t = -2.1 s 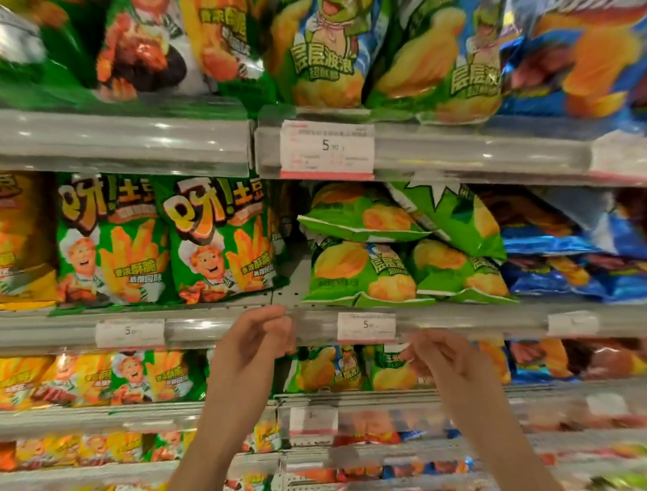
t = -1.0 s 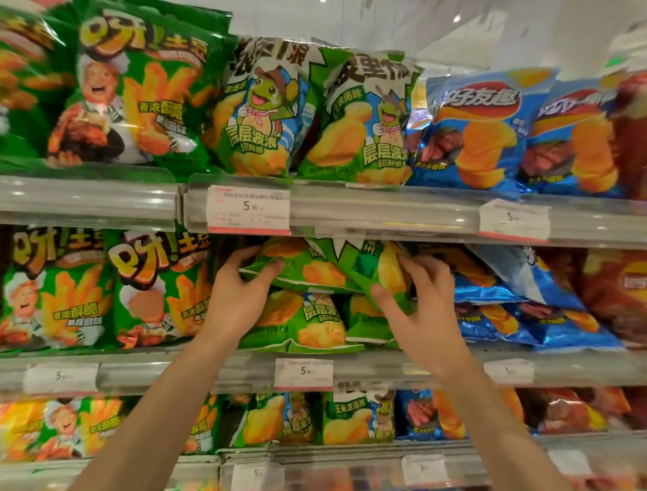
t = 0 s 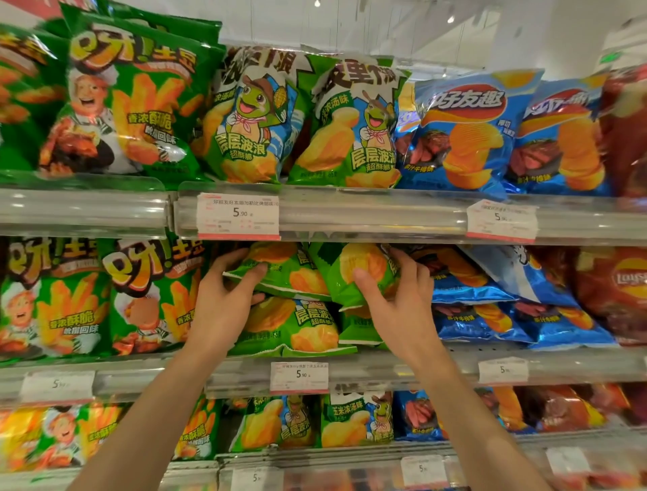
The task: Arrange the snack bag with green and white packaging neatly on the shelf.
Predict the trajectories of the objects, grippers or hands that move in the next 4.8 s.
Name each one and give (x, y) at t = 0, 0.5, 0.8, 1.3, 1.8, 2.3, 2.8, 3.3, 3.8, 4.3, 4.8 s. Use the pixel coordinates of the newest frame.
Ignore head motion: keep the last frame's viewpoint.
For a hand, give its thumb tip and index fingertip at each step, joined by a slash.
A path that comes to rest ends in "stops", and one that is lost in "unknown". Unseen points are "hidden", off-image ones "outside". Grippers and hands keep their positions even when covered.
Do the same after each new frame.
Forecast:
green and white chip bag: (285, 271) (289, 270) (291, 271) (291, 298) (252, 334) (139, 336) (137, 333) (143, 333) (205, 328) (258, 298) (265, 290)
green and white chip bag: (291, 326) (291, 326) (291, 326) (291, 326) (286, 320) (281, 316) (262, 279) (277, 273) (273, 259) hidden hidden
green and white chip bag: (356, 271) (401, 269) (403, 266) (411, 262) stops
left hand: (259, 262)/(247, 245) (259, 262)/(248, 245) (256, 263)/(247, 248) (249, 311)/(247, 283) (241, 280)/(232, 283) (126, 296)/(113, 271) (116, 294)/(99, 270) (125, 302)/(109, 273) (185, 304)/(157, 275) (185, 319)/(177, 288) (182, 333)/(181, 289)
right hand: (360, 274)/(389, 246) (380, 269)/(432, 253) (383, 272)/(419, 252) (318, 250)/(332, 261) (280, 309)/(310, 281) (246, 294)/(307, 274) (248, 277)/(298, 239) (269, 283)/(313, 269) (254, 287)/(271, 281) (267, 269)/(314, 248) (239, 307)/(282, 266)

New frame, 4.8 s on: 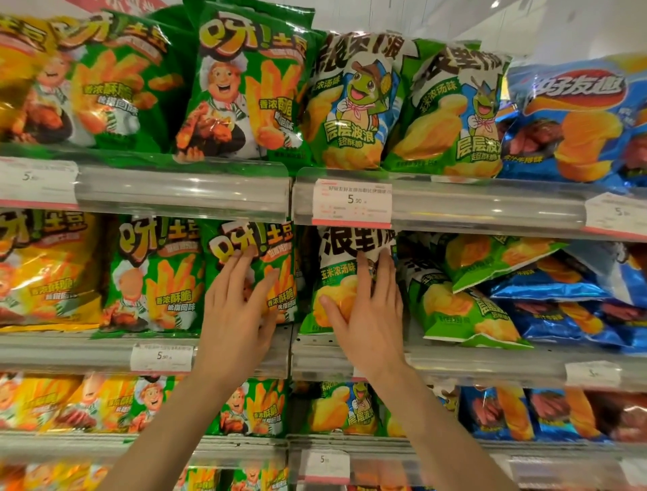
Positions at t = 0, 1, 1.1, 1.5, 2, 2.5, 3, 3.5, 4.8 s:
green and white chip bag: (495, 257) (495, 257) (495, 257) (495, 257) (488, 257) (482, 285) (479, 309) (396, 314) (352, 316)
green and white chip bag: (463, 309) (463, 309) (463, 309) (463, 309) (463, 309) (463, 309) (464, 306) (465, 302) (429, 263)
left hand: (270, 316)/(271, 273) (352, 359)/(351, 342) (378, 355)/(378, 338) (446, 308)/(446, 293) (471, 264)/(451, 244) (451, 267)/(435, 254) (494, 262)/(429, 244) (407, 275)/(353, 247) (345, 281)/(320, 253)
right hand: (326, 294)/(364, 256) (494, 360)/(486, 368) (512, 354)/(503, 359) (564, 297)/(557, 294) (539, 252)/(551, 250) (542, 243)/(525, 269) (527, 306)/(515, 288) (458, 283)/(462, 270) (414, 266)/(454, 243)

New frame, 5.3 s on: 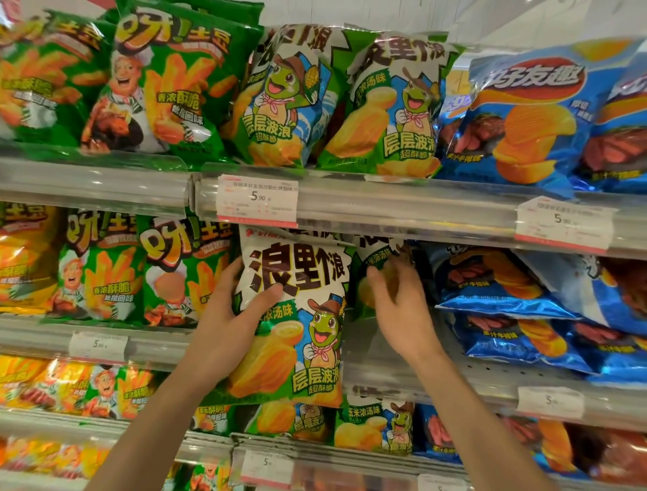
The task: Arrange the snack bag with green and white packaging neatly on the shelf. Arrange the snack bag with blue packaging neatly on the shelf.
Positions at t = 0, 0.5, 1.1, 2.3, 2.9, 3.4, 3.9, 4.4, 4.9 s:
green and white chip bag: (291, 319) (365, 291) (372, 289) (378, 291) stops
green and white chip bag: (379, 271) hidden hidden hidden (493, 272) stops
blue chip bag: (495, 283) (495, 283) (495, 283) (495, 283) (495, 283) (509, 284) (491, 284) (502, 293) (512, 324)
blue chip bag: (589, 292) (589, 292) (589, 292) (589, 292) (589, 292) (584, 285) (570, 285) (597, 280) (625, 290)
left hand: (276, 285)/(254, 253) (303, 276)/(278, 251) (311, 296)/(279, 250) (313, 387)/(316, 378) (462, 367)/(466, 357) (499, 300)/(476, 274) (485, 287)/(457, 268) (504, 302)/(466, 270) (533, 320)/(474, 281)
right hand: (372, 266)/(387, 253) (384, 258)/(400, 242) (366, 288)/(399, 254) (459, 423)/(447, 420) (595, 395)/(582, 395) (611, 313)/(631, 287) (589, 300)/(615, 266) (610, 292)/(629, 276) (550, 303)/(545, 296)

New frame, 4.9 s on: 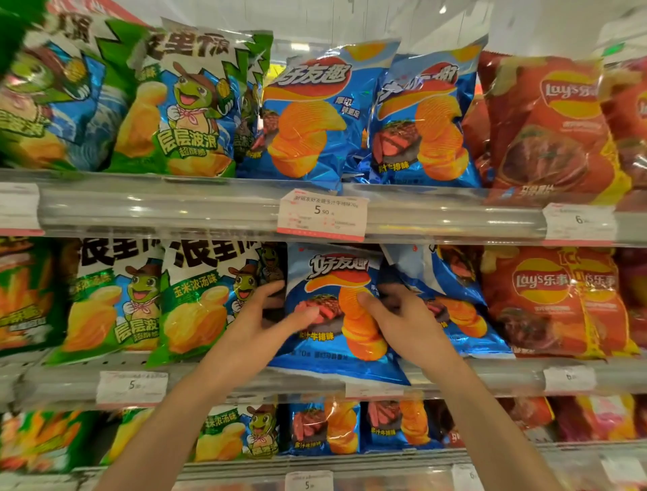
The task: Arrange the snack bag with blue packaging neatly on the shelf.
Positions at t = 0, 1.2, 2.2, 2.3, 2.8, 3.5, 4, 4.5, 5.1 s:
blue chip bag: (336, 314) (231, 333) (261, 334) (289, 328) (327, 299) (317, 298) stops
blue chip bag: hidden (319, 294) (320, 273) stops
blue chip bag: (440, 271) (440, 271) (440, 271) (440, 271) (440, 271) (440, 271) (440, 271) (440, 271) (425, 264)
left hand: (315, 310)/(291, 276) (220, 299)/(188, 260) (252, 302)/(227, 266) (273, 299)/(247, 267) (249, 297)/(244, 276) (250, 325)/(249, 299) (253, 341)/(255, 321) (311, 389)/(314, 373) (361, 319)/(356, 296)
right hand: (363, 290)/(374, 284) (330, 286)/(358, 258) (336, 293)/(341, 289) (318, 306)/(323, 293) (346, 277)/(369, 258) (301, 309)/(346, 262) (372, 354)/(373, 347) (459, 378)/(452, 382) (440, 297)/(458, 258)

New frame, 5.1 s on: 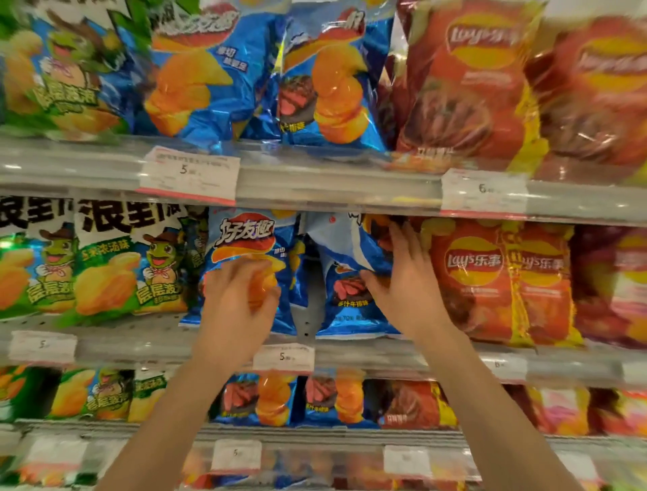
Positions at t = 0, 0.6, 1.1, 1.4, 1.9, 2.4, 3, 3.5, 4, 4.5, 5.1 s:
blue chip bag: (354, 239) (327, 243) (343, 268) (322, 280) (247, 286) (236, 286) (243, 286) (255, 287) (330, 275) (324, 272) (325, 270)
blue chip bag: (356, 302) (356, 302) (356, 302) (354, 293) (351, 282) (357, 260) (339, 252) (378, 278) stops
left hand: (272, 291)/(270, 267) (309, 256)/(295, 240) (334, 276)/(304, 240) (313, 257)/(293, 241) (230, 254)/(215, 244) (215, 253)/(195, 243) (223, 254)/(209, 245) (234, 260)/(220, 247) (251, 265)/(236, 240) (256, 284)/(248, 252) (261, 287)/(249, 250)
right hand: (366, 274)/(391, 233) (356, 262)/(352, 266) (379, 255)/(377, 274) (351, 269)/(351, 270) (335, 284)/(380, 260) (355, 262)/(378, 248) (319, 276)/(371, 244) (336, 265)/(355, 251) (343, 243)/(368, 234) (310, 276)/(350, 231) (308, 287)/(348, 243)

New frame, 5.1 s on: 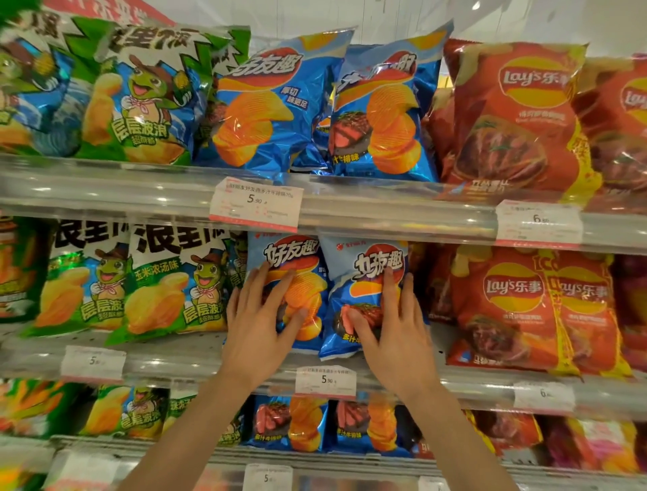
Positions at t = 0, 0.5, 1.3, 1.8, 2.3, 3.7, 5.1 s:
blue chip bag: (366, 294) (369, 295) (369, 295) (372, 296) (391, 300) (397, 301) (394, 305)
left hand: (304, 309)/(290, 273) (308, 361)/(311, 347) (359, 302)/(340, 288) (384, 285)/(342, 263) (379, 260)/(351, 255) (378, 262)/(359, 244) (379, 245)/(365, 243)
right hand: (353, 311)/(390, 268) (439, 386)/(431, 392) (439, 329)/(432, 329) (400, 281)/(394, 283) (418, 268)/(409, 270) (426, 260)/(424, 261) (423, 246)/(426, 257)

